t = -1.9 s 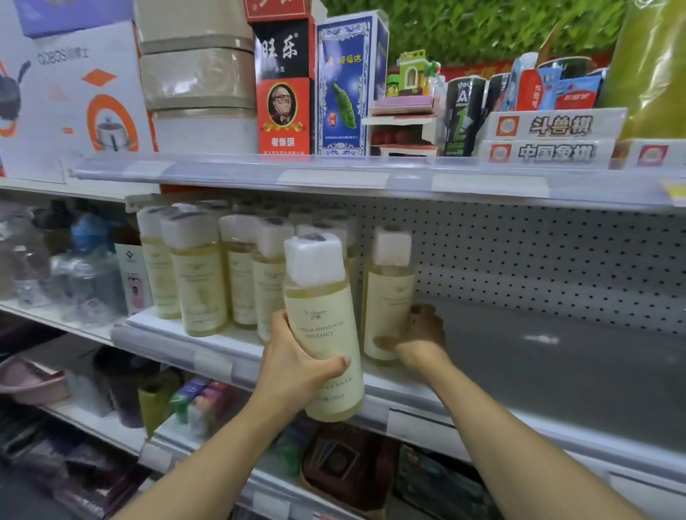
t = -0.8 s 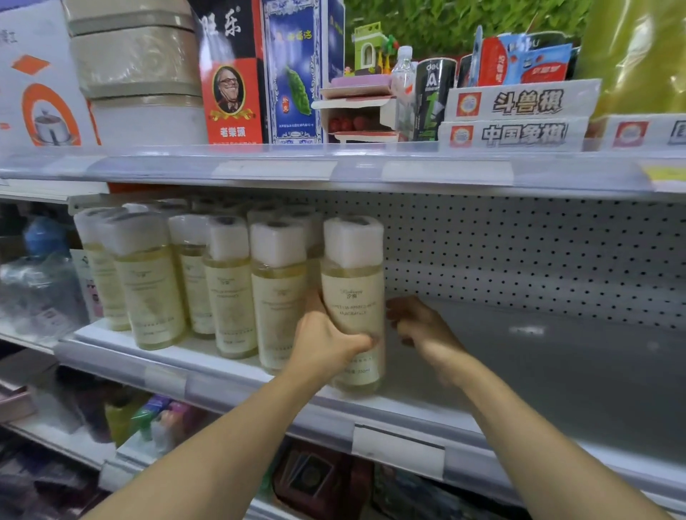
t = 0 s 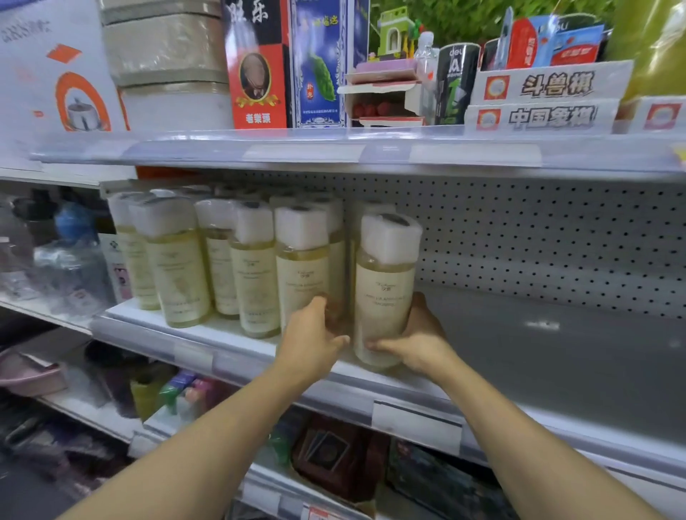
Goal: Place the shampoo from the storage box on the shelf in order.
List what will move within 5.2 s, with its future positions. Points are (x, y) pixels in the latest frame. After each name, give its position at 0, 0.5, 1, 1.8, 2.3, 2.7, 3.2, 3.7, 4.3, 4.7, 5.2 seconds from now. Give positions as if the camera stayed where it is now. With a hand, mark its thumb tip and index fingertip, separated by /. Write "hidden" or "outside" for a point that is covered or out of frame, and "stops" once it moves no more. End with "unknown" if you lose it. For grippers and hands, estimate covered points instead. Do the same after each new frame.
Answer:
pale yellow bottle with white cap: (385, 291) (363, 290) (354, 287) (356, 283) (351, 282) (321, 277) (302, 266) (296, 263) (294, 263) (297, 262) (302, 258)
pale yellow bottle with white cap: (303, 273) (298, 276) (310, 266) (323, 255) (320, 251) (320, 251) hidden hidden hidden hidden hidden
left hand: (348, 332)/(334, 306) (308, 315)/(279, 303) (317, 304)/(292, 285) (330, 290)/(306, 269) (319, 313)/(314, 303) (289, 317)/(277, 311) (280, 312)/(267, 305) (272, 313)/(259, 306) stops
right hand: (359, 344)/(386, 308) (342, 345)/(385, 311) (347, 337)/(389, 303) (348, 336)/(386, 300) (345, 332)/(384, 302) (319, 323)/(360, 301) (302, 306)/(338, 295) (294, 301)/(330, 289) (290, 300)/(330, 282) (291, 303)/(344, 285) (301, 302)/(346, 284)

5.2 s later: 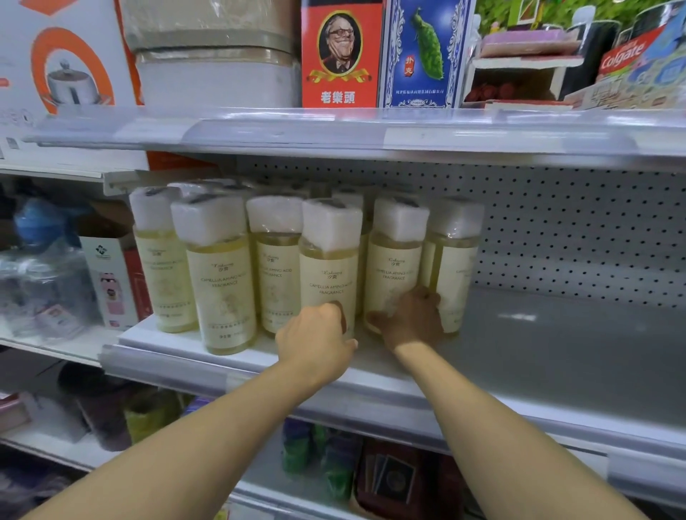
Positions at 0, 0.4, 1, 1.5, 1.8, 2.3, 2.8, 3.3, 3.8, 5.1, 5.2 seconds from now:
pale yellow bottle with white cap: (451, 265) (446, 266) (442, 272) (400, 301) (387, 292) (379, 287) (373, 286) stops
left hand: (356, 329)/(340, 321) (359, 336)/(343, 329) (379, 343)/(361, 336) (363, 354)/(350, 346) (354, 355)/(340, 344) (352, 366)/(334, 354) (356, 439)/(336, 418) outside outside outside outside
right hand: (369, 315)/(416, 293) (435, 307)/(465, 295) (425, 313)/(462, 285) (377, 351)/(409, 318) (378, 359)/(409, 312) (359, 354)/(407, 317) (412, 440)/(436, 372) outside outside outside outside

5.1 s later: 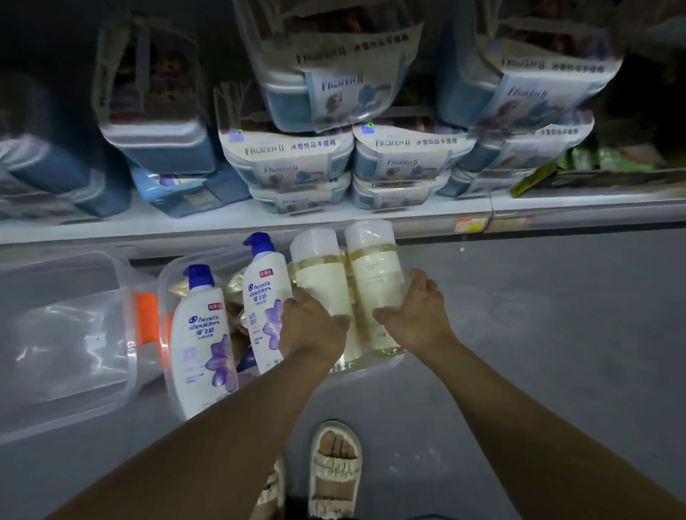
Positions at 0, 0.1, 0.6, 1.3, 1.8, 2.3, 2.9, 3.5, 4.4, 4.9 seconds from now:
pale yellow bottle with white cap: (324, 295) (324, 294) (326, 297) (344, 297) (337, 292) (180, 262) hidden hidden hidden hidden
pale yellow bottle with white cap: (378, 285) (378, 286) (393, 288) (412, 299) (421, 302) (401, 300) hidden hidden hidden hidden
left hand: (344, 311)/(297, 289) (343, 311)/(298, 289) (343, 311)/(299, 289) (374, 309)/(317, 293) (367, 312)/(313, 286) (266, 322)/(164, 259) unknown
right hand: (375, 309)/(408, 273) (368, 307)/(402, 273) (374, 301)/(407, 285) (395, 308)/(424, 287) (403, 311)/(434, 293) (362, 339)/(423, 267) unknown

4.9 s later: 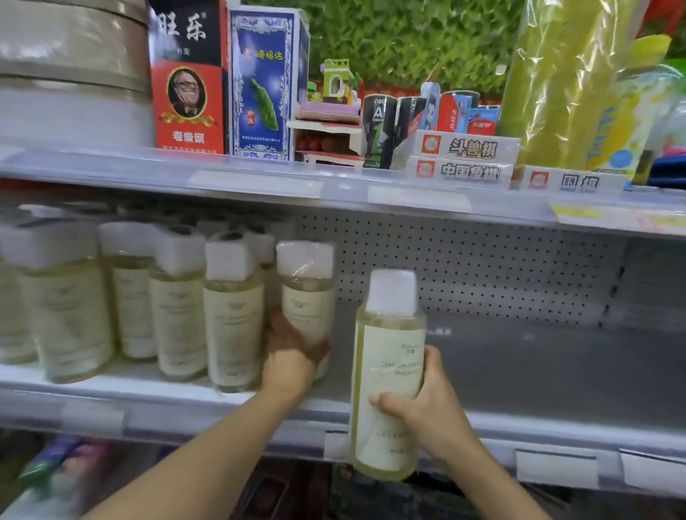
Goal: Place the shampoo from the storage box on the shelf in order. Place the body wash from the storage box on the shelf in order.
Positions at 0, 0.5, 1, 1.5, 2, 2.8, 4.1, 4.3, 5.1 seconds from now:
pale yellow bottle with white cap: (305, 309) (305, 301) (326, 298) stops
pale yellow bottle with white cap: (388, 373) (373, 355) (306, 326) (303, 320) (301, 315) (292, 295) stops
left hand: (334, 338)/(286, 315) (309, 349)/(279, 327) (228, 402)/(221, 383) (222, 414)/(208, 400) (226, 425)/(214, 405) outside outside outside outside
right hand: (366, 398)/(399, 352) (354, 381)/(383, 342) (289, 355)/(319, 319) (271, 369)/(317, 324) (270, 385)/(310, 346) outside outside outside outside

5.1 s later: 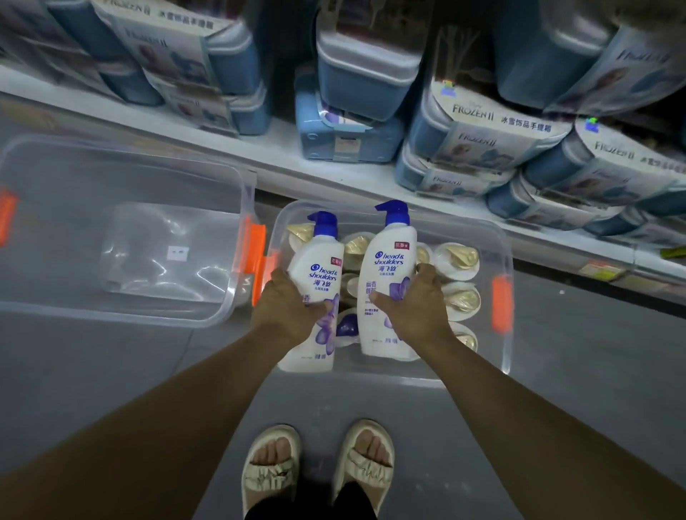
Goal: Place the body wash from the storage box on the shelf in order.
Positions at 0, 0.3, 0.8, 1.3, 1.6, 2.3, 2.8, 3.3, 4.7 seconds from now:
white Head & Shoulders bottle with blue pump: (313, 296) (317, 298) (289, 299) hidden hidden hidden hidden hidden hidden
left hand: (327, 304)/(292, 279) (333, 304)/(297, 283) (314, 301)/(270, 275) (179, 218)/(3, 125) unknown
right hand: (369, 294)/(410, 274) (365, 284)/(403, 283) (366, 281)/(405, 270) (318, 94)/(486, 6) unknown

